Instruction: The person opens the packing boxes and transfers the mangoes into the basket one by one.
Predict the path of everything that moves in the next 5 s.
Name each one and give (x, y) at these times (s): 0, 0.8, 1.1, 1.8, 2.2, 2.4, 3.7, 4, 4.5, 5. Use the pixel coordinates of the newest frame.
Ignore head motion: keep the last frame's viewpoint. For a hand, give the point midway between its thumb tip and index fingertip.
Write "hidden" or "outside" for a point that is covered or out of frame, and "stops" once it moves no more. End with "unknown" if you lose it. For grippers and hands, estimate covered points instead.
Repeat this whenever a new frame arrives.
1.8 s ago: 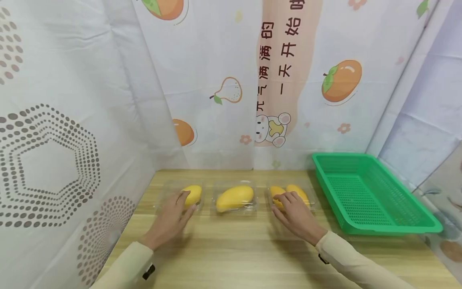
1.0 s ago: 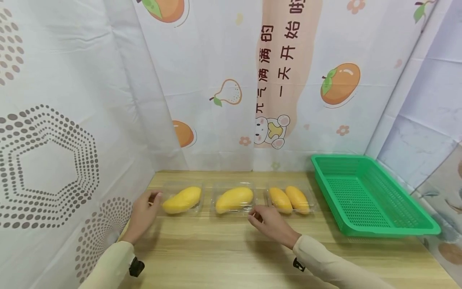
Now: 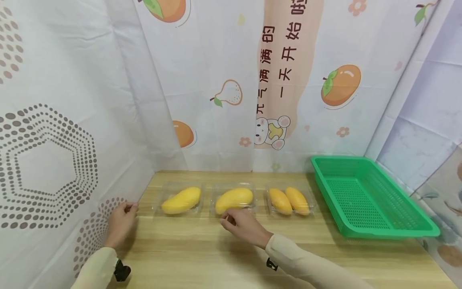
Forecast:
left hand: (131, 207) (134, 212) (137, 213) (142, 216) (144, 216) (144, 217) (153, 216) (153, 215) (152, 219) (152, 220)
right hand: (218, 224) (199, 224) (188, 221) (166, 216) (156, 211) (152, 211) (151, 215) (150, 218) (154, 215) (153, 221)

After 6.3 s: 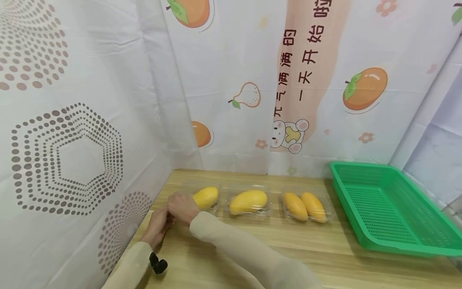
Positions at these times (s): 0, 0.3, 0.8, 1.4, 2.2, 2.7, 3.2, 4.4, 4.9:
right hand: (171, 208) (172, 210) (185, 211) (199, 209) (203, 203) (202, 199) (206, 186) (216, 170) (216, 174)

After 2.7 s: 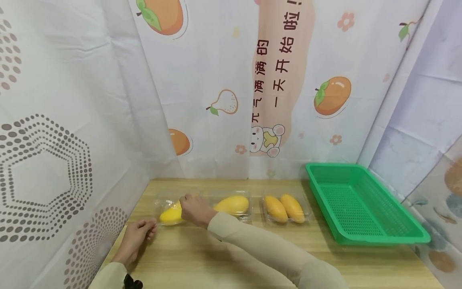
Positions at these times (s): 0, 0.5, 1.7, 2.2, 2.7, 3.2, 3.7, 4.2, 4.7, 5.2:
large yellow mango: (175, 211) (175, 211) (175, 211) (175, 211) (175, 211) (175, 211) (175, 211) (175, 211) (175, 211) (180, 222)
right hand: (182, 209) (186, 195) (195, 178) (196, 181) (198, 185) (202, 187) (201, 192) (200, 192) (188, 196) (183, 208)

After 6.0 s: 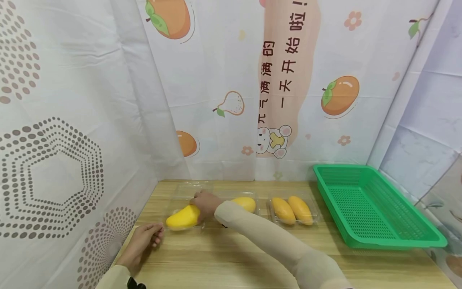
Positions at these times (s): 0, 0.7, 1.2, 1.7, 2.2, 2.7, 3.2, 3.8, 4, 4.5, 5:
large yellow mango: (186, 218) (185, 218) (185, 216) (186, 209) (190, 204) (198, 200) (209, 197) (218, 193) (224, 192) (231, 190) (238, 189)
right hand: (191, 218) (191, 219) (191, 217) (192, 211) (197, 207) (204, 202) (215, 200) (224, 197) (229, 196) (236, 194) (244, 192)

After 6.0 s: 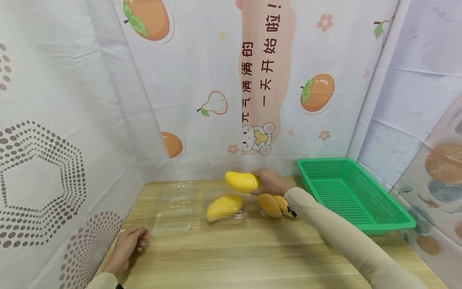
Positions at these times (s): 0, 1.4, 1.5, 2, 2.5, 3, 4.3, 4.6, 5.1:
large yellow mango: (243, 181) (267, 183) (269, 183) (277, 182) (290, 180) (306, 181) (335, 195) (337, 199) (339, 208)
right hand: (249, 188) (273, 188) (274, 188) (284, 188) (296, 187) (310, 188) (339, 203) (343, 209) (347, 220)

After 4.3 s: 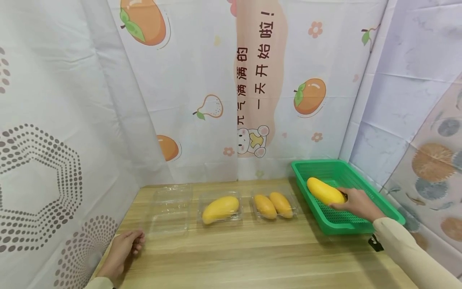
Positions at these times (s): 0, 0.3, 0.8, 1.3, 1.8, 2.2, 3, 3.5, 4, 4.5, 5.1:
large yellow mango: (326, 193) (329, 198) (331, 207) (332, 210) stops
left hand: (139, 237) (139, 237) (138, 237) (138, 237) (139, 236) (146, 237) (170, 237) (185, 232) (189, 230) (193, 230) (197, 228)
right hand: (331, 202) (335, 208) (339, 219) (341, 222) (342, 223) (341, 210) (308, 194) (277, 195) (255, 203) (233, 212) (214, 220)

